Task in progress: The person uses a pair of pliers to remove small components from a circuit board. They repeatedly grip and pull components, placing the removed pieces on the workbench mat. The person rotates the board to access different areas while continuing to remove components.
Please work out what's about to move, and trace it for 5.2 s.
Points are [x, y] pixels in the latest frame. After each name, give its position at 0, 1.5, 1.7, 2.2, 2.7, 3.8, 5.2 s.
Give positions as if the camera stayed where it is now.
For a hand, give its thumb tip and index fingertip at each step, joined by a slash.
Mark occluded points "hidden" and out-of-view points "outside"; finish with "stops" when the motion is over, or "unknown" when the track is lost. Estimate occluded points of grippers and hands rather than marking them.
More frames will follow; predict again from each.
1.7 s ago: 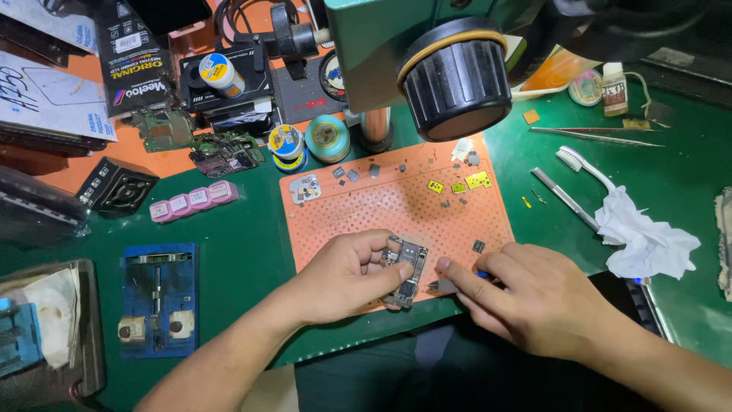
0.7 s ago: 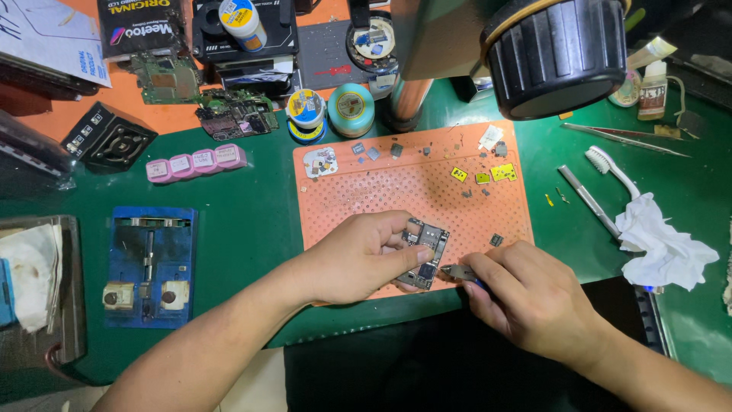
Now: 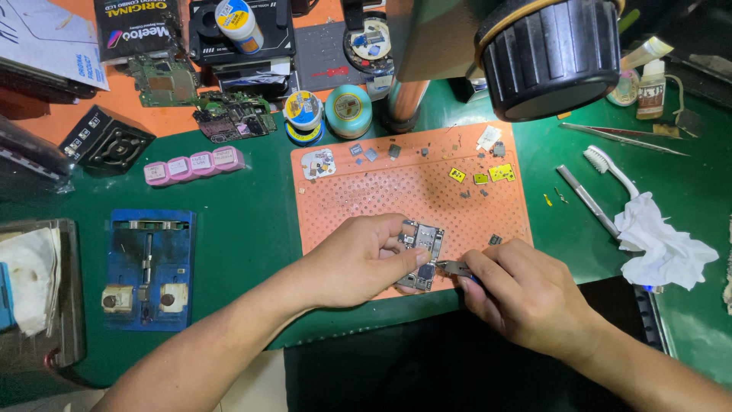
blue-handled cutting pliers: [463, 270] [573, 219] [568, 213] [583, 205] [473, 267] stops
left hand: [422, 256]/[432, 251] [420, 248]/[424, 245] [422, 248]/[426, 247] [421, 249]/[425, 246] [421, 245]/[428, 242] [430, 250]/[430, 230] [427, 248]/[420, 232]
right hand: [466, 280]/[466, 262] [579, 231]/[600, 238] [571, 226]/[578, 189] [594, 223]/[592, 181] [470, 281]/[478, 252] [469, 280]/[473, 252] [474, 276]/[473, 242]

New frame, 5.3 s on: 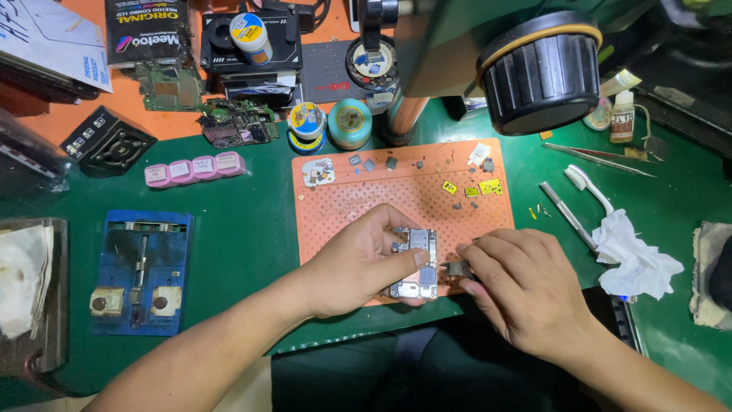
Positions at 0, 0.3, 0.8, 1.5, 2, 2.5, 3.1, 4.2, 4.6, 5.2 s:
small phone circuit board: [414, 263] [415, 265] [414, 266] [416, 265] [412, 263] [411, 252] [415, 249] [401, 244] stops
blue-handled cutting pliers: [461, 270] [461, 273] [456, 277] [458, 277] [449, 279] [537, 227] [579, 224] [446, 276] [438, 265] [432, 262]
left hand: [424, 254]/[414, 242] [424, 256]/[417, 242] [425, 260]/[414, 243] [425, 260]/[415, 243] [431, 268]/[413, 241] [413, 239]/[410, 228] [416, 251]/[413, 227] [404, 248]/[407, 225] [408, 257]/[408, 211] [400, 276]/[407, 223]
right hand: [465, 284]/[464, 249] [463, 287]/[462, 255] [462, 288]/[461, 263] [460, 287]/[463, 259] [453, 288]/[458, 267] [541, 243]/[548, 228] [595, 254]/[557, 204] [451, 295]/[452, 269] [440, 286]/[437, 258] [439, 281]/[433, 255]

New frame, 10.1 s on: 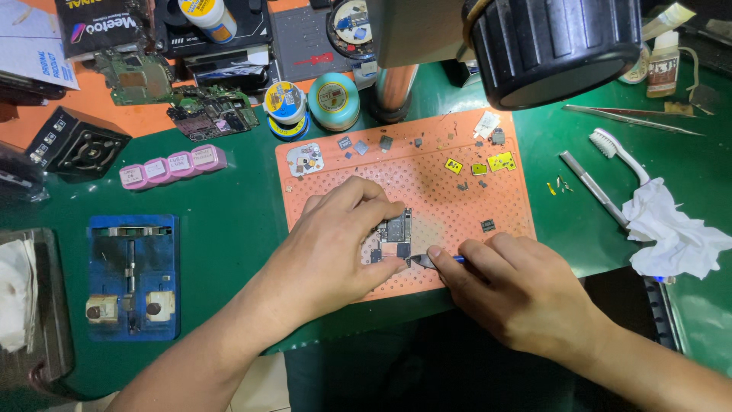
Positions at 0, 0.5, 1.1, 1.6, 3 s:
small phone circuit board: [391, 238] [391, 239] [390, 240] [395, 240] [408, 245]
blue-handled cutting pliers: [430, 262] [431, 262] [429, 262] [437, 262] [571, 165]
left hand: [399, 268]/[402, 214] [401, 270]/[403, 214] [401, 266]/[403, 212] [400, 267]/[411, 212] [392, 278]/[425, 203]
right hand: [449, 277]/[438, 254] [451, 277]/[439, 254] [447, 279]/[436, 256] [454, 275]/[444, 257] [574, 185]/[599, 149]

